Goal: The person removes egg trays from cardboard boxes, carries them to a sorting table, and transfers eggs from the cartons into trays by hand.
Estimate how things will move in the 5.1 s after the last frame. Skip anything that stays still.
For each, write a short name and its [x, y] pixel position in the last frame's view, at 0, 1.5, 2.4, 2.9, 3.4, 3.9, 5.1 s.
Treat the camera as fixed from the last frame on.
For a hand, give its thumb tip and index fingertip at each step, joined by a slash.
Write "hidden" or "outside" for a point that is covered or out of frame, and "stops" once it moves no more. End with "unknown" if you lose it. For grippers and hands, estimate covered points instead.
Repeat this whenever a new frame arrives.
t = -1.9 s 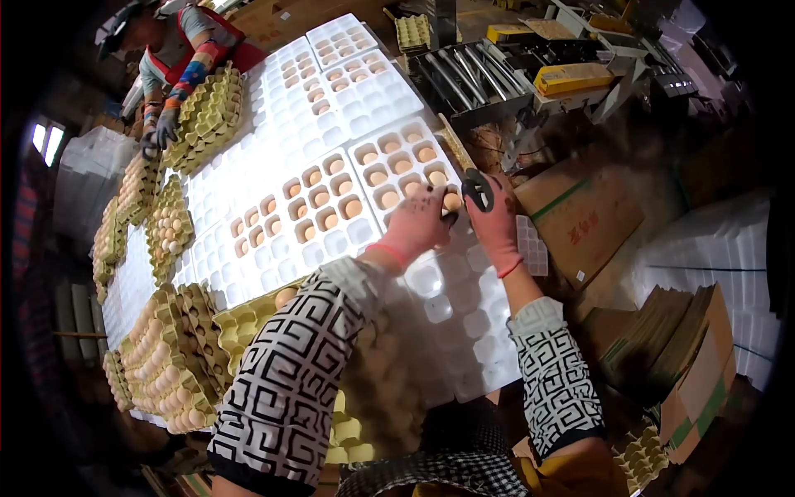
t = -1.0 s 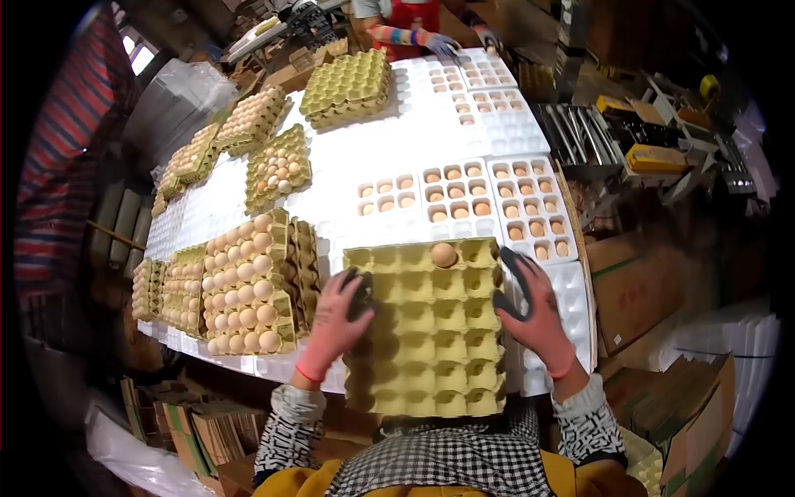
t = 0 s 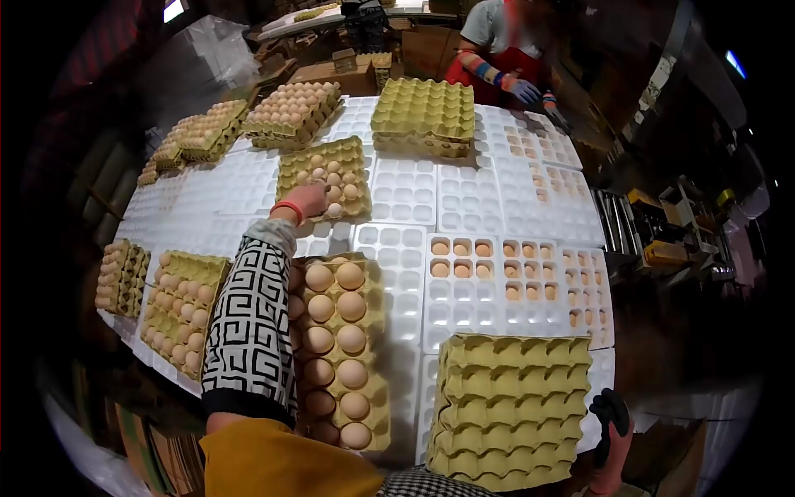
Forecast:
green pulp egg tray: [512, 408] [266, 359] [268, 368] stops
left hand: [326, 202]/[326, 189] outside/[311, 488] [445, 382]/[447, 374] [486, 381]/[471, 355] [450, 287]/[434, 276] [438, 294]/[435, 278] [561, 373]/[562, 351]
right hand: [607, 414]/[609, 391] [317, 492]/[285, 452] [487, 374]/[491, 343] [514, 389]/[511, 377] [470, 302]/[477, 274] [514, 292]/[516, 259] [588, 390]/[590, 368]

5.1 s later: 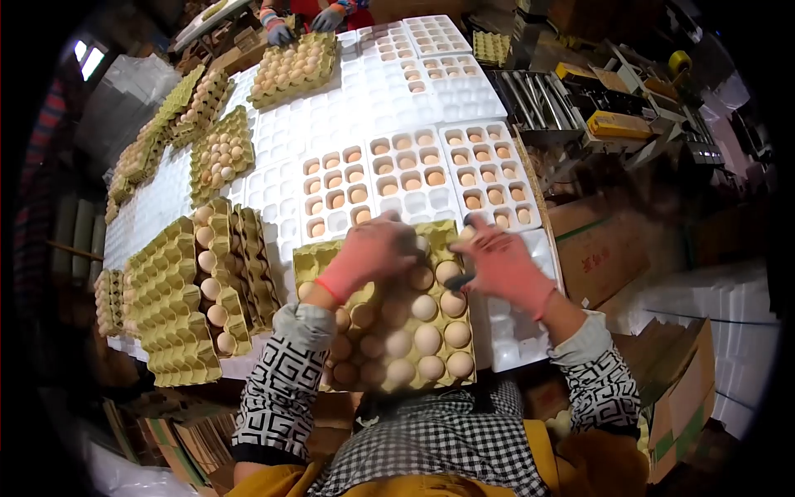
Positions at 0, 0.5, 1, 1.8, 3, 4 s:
left hand: [413, 259]/[412, 233] [386, 209]/[380, 198] [395, 220]/[403, 218] [300, 305]/[291, 276] [333, 305]/[342, 285] [506, 250]/[507, 236]
right hand: [464, 278]/[460, 248] [430, 197]/[438, 180] [468, 209]/[467, 192] [365, 326]/[355, 294] [485, 305]/[478, 262] [541, 250]/[554, 230]

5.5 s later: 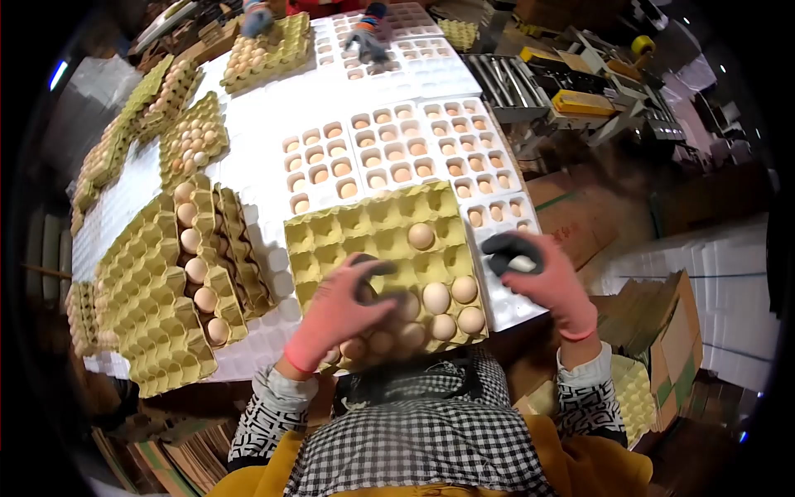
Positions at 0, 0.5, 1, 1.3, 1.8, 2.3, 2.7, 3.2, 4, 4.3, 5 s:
pale egg: hidden hidden hidden hidden hidden [440, 332] [482, 326] [428, 267] stops
pale egg: hidden hidden hidden hidden hidden [316, 331] [316, 331] [319, 323] [346, 327] [545, 317] hidden
white egg: hidden hidden hidden hidden hidden [404, 338] [375, 316] [375, 316] [377, 313] [552, 251] hidden
left hand: [389, 303]/[391, 266] [405, 323]/[398, 290] [498, 239]/[496, 220] [512, 261]/[518, 247] [377, 271]/[376, 236] [407, 363]/[397, 324] [334, 338]/[331, 316] [319, 341]/[301, 306] [346, 336]/[342, 309] [536, 339]/[541, 301] [543, 343]/[555, 317]
right hand: [499, 279]/[492, 251] [499, 316]/[507, 272] [516, 250]/[528, 230] [522, 259]/[534, 243] [527, 321]/[528, 288] [467, 366]/[474, 315] [482, 344]/[475, 302] [382, 347]/[388, 296] [384, 334]/[379, 298] [543, 263]/[556, 246] [538, 278]/[547, 260]

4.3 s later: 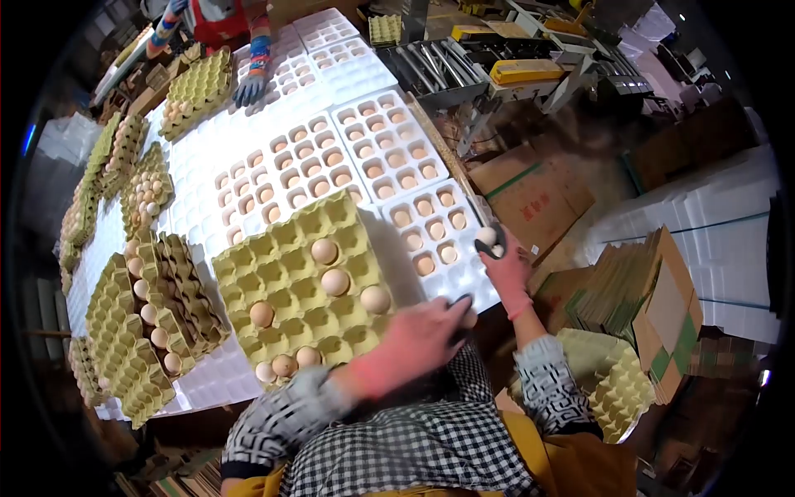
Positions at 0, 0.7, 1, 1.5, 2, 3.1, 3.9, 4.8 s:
brown egg: [262, 314] [262, 314] [262, 314] [262, 314] [262, 314] [262, 314] [262, 316] [135, 352]
pale egg: [324, 251] [324, 251] [324, 251] [324, 251] [324, 251] [324, 251] [324, 251] [283, 218]
pale egg: [335, 282] [335, 282] [335, 282] [335, 282] [335, 282] [335, 282] [341, 268] [299, 247]
brown egg: [283, 365] [283, 365] [283, 365] [283, 365] [283, 365] [283, 365] [283, 365] [124, 374]
white egg: [266, 372] [266, 372] [266, 372] [263, 375] [300, 393] [449, 312] hidden hidden
left hand: [460, 343]/[460, 300] [474, 345]/[486, 314] [284, 408]/[265, 386] [271, 393]/[249, 369] [293, 410]/[299, 380] [475, 360]/[479, 333] [259, 335]/[239, 302] [131, 376]/[115, 335]
right hand: [478, 252]/[492, 230] [479, 269]/[485, 248] [462, 279]/[467, 255] [322, 382]/[300, 344] [384, 328]/[377, 286] [483, 302]/[483, 281] [341, 289]/[341, 248] [272, 226]/[271, 207]

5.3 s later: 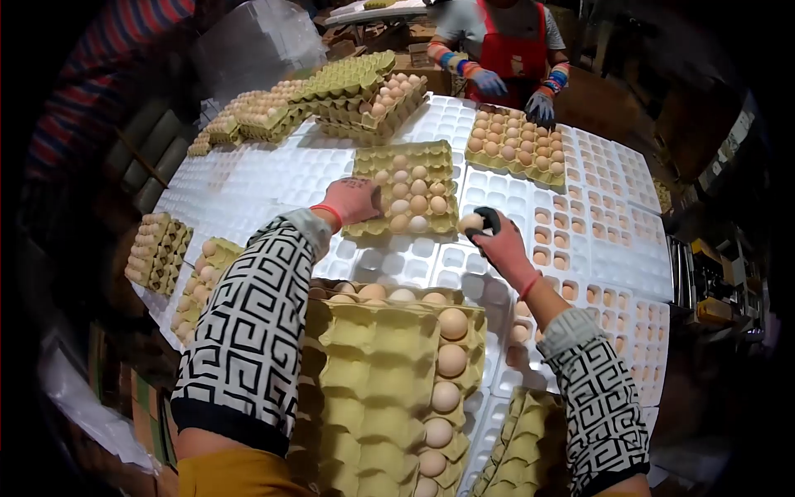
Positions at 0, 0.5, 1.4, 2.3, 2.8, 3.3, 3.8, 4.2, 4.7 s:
green pulp egg tray: [354, 391] [354, 391] [354, 391] [267, 375] [494, 395] [628, 372] [665, 334] [655, 343] [657, 338]
green pulp egg tray: [528, 447] [528, 447] [528, 447] [678, 361] [729, 398] [729, 398] [729, 398] hidden hidden
pale egg: [472, 224] [440, 221] [440, 221] hidden hidden hidden hidden hidden hidden
pale egg: [554, 332] [455, 212] hidden hidden hidden hidden hidden hidden hidden
left hand: [378, 215]/[371, 198] [370, 230]/[373, 189] [349, 182]/[360, 162] [174, 386]/[175, 369] [372, 477]/[367, 456] [575, 416]/[570, 403] [657, 366]/[646, 341] [555, 470]/[567, 450] [586, 434]/[604, 414]
right hand: [471, 236]/[477, 216] [455, 210]/[454, 200] [673, 436]/[682, 416] [654, 398]/[658, 395] [576, 387]/[581, 366] [691, 431]/[688, 397] [690, 376]/[699, 369] [635, 411]/[650, 386] [610, 420]/[625, 396]

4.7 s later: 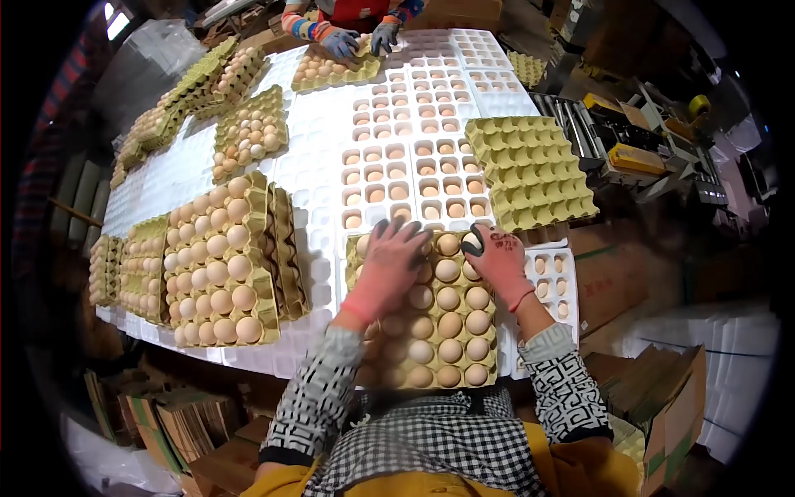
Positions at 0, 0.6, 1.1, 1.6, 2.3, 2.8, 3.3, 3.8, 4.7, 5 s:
green pulp egg tray: [422, 311] [422, 311] [422, 311] [422, 311] [422, 311] [422, 311] [423, 312] [384, 316] [373, 323] [373, 323]
left hand: [416, 264]/[423, 235] [417, 262]/[421, 236] [395, 237]/[377, 222] [323, 206]/[308, 193] [342, 223]/[322, 210] [339, 221]/[322, 211] [348, 327]/[348, 318] [312, 327]/[326, 327] [336, 270]/[332, 243] [306, 267]/[304, 255]
right hand: [468, 254]/[479, 225] [481, 232]/[479, 215] [484, 272]/[484, 249] [371, 198]/[372, 175] [329, 175]/[324, 182] [315, 164]/[309, 145] [513, 319]/[512, 310] [441, 340]/[467, 318] [418, 264]/[406, 257] [375, 316]/[375, 292]

